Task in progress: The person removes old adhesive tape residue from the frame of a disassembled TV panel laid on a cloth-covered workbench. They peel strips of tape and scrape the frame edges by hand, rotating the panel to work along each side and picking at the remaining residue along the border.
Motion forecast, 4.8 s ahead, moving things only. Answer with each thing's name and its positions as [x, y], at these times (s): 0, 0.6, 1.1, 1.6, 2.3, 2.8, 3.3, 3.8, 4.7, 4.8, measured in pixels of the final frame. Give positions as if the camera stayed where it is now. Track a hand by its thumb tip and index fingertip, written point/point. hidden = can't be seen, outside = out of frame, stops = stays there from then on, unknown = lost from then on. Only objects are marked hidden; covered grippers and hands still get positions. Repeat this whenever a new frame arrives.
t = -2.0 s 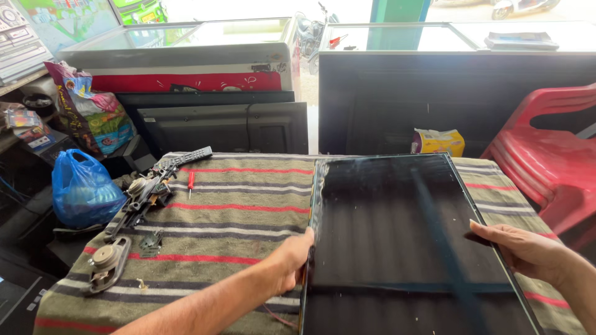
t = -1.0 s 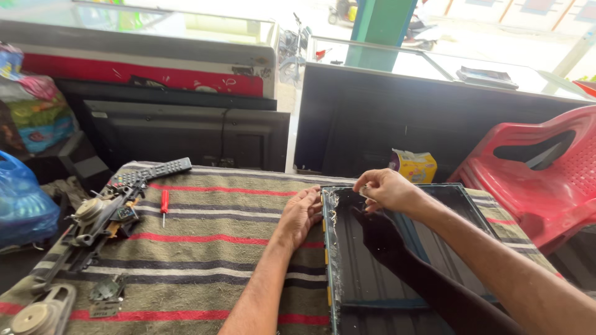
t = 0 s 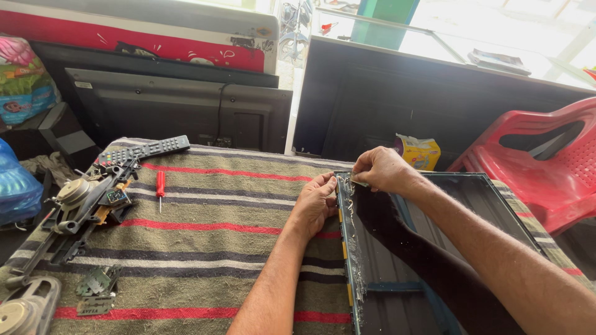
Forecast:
small metal razor blade: [359, 183] [358, 186] [359, 198] [358, 184] [348, 181] stops
left hand: [336, 173]/[344, 171] [336, 173]/[342, 167] [337, 173]/[340, 167] [337, 173]/[343, 168] [347, 172]/[349, 171] [350, 169]/[348, 173] [347, 167]/[344, 176] [345, 173]/[340, 178] stops
right hand: [354, 178]/[355, 177] [353, 182]/[356, 182] [357, 194]/[361, 193] [353, 178]/[356, 177] [350, 179]/[347, 179] [350, 179]/[357, 182] [349, 174]/[360, 179] [347, 177]/[362, 185] stops

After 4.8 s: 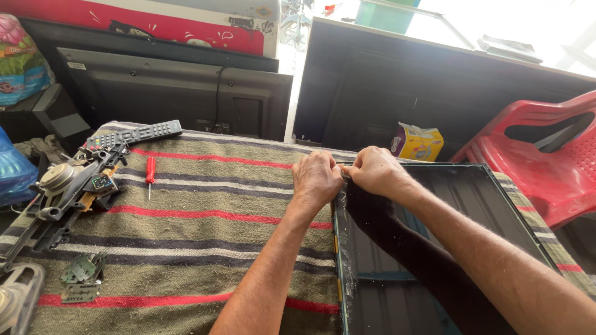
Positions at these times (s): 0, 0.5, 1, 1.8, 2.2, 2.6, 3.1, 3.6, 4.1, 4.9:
small metal razor blade: [343, 168] [344, 173] [343, 182] [344, 175] [344, 178] [344, 189] [337, 168] [340, 167] stops
left hand: [340, 166]/[334, 171] [341, 170]/[335, 176] [341, 177]/[332, 183] [340, 172]/[335, 178] [341, 175]/[334, 182] [341, 185]/[332, 190] [335, 164]/[324, 173] [336, 164]/[332, 171] [343, 171]/[336, 176] [339, 174]/[331, 175]
right hand: [342, 169]/[358, 178] [345, 173]/[358, 177] [345, 183]/[357, 189] [345, 174]/[357, 181] [341, 179]/[357, 189] [343, 189]/[357, 194] [338, 165]/[352, 173] [343, 165]/[357, 174] stops

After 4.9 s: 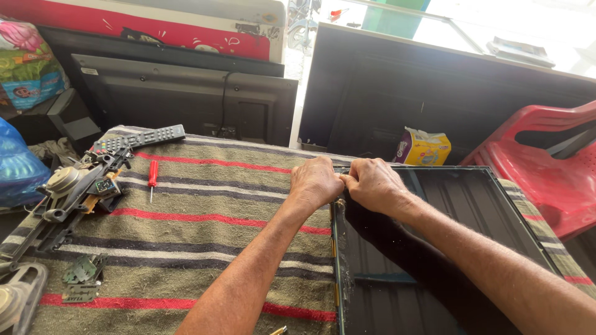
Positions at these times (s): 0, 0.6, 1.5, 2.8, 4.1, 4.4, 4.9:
small metal razor blade: [342, 177] [343, 187] [341, 214] [346, 263] [343, 199] [342, 212] [344, 247]
left hand: [339, 179]/[331, 180] [340, 189]/[331, 192] [340, 214]/[332, 218] [342, 257]/[333, 263] [342, 198]/[331, 200] [339, 212]/[331, 215] [342, 245]/[333, 249]
right hand: [343, 175]/[355, 183] [343, 188]/[356, 196] [344, 215]/[358, 221] [349, 262]/[364, 265] [345, 199]/[358, 205] [346, 213]/[358, 219] [348, 249]/[364, 254]

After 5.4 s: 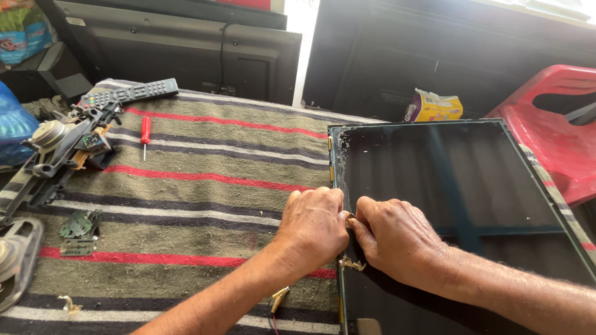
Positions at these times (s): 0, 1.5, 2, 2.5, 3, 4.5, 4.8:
black TV panel: [453, 226] [453, 226] [453, 226] [453, 226] [453, 226] [443, 220] [442, 220]
small metal razor blade: [348, 219] [354, 234] [366, 245] [375, 246] [400, 205] [349, 161] [352, 164]
clump of yellowish tape residue: [352, 264] [352, 264] [351, 251] hidden hidden [111, 215] [111, 215]
left hand: [345, 215]/[335, 220] [355, 258]/[336, 230] [368, 264]/[352, 242] [367, 247]/[354, 249] [125, 208]/[112, 211] [331, 155]/[342, 163] [330, 155]/[341, 164]
right hand: [352, 222]/[366, 225] [359, 239]/[378, 244] [372, 257]/[385, 251] [384, 263]/[389, 256] [406, 209]/[398, 191] [349, 158]/[353, 157] [349, 158]/[354, 158]

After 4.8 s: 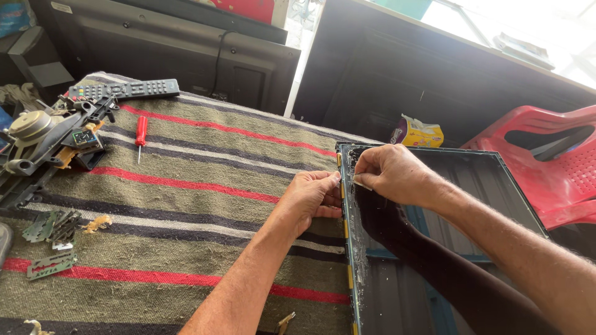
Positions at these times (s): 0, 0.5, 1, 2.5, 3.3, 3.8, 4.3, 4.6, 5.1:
black TV panel: [450, 247] [453, 247] [453, 248] [453, 251] [453, 254] [454, 256] [456, 257] stops
small metal razor blade: [360, 183] [356, 197] [356, 197] [357, 187] [359, 200] [363, 222] [360, 216] [361, 234] [361, 213]
right hand: [358, 178]/[362, 178] [356, 194]/[358, 192] [357, 196]/[359, 193] [358, 184]/[361, 186] [358, 196]/[363, 200] [362, 219]/[368, 219] [361, 214]/[366, 219] [363, 232]/[369, 235] [364, 210]/[368, 214]

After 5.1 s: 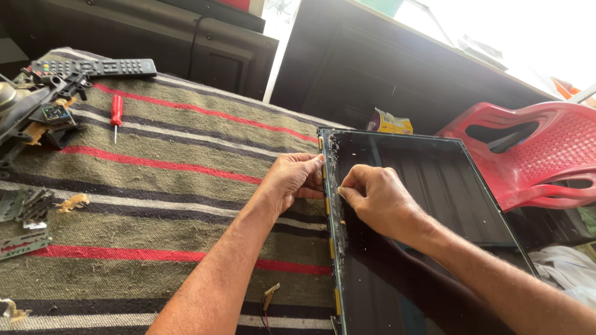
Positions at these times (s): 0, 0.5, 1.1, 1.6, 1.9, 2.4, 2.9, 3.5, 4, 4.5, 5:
black TV panel: [426, 231] [428, 233] [427, 234] [427, 235] [426, 234] [427, 236] [428, 236] [430, 241] [432, 242] [431, 243] [423, 235]
small metal razor blade: [341, 192] [347, 235] [343, 209] [348, 212] [339, 192] [345, 224] [340, 216] [343, 226] [344, 256] [342, 231] [341, 174]
right hand: [344, 188]/[347, 193] [352, 236]/[356, 239] [344, 207]/[348, 211] [346, 208]/[350, 209] [341, 190]/[344, 194] [343, 219]/[345, 220] [342, 213]/[345, 215] [345, 223]/[349, 227] [347, 255]/[353, 259] [346, 229]/[350, 231] [336, 167]/[342, 173]

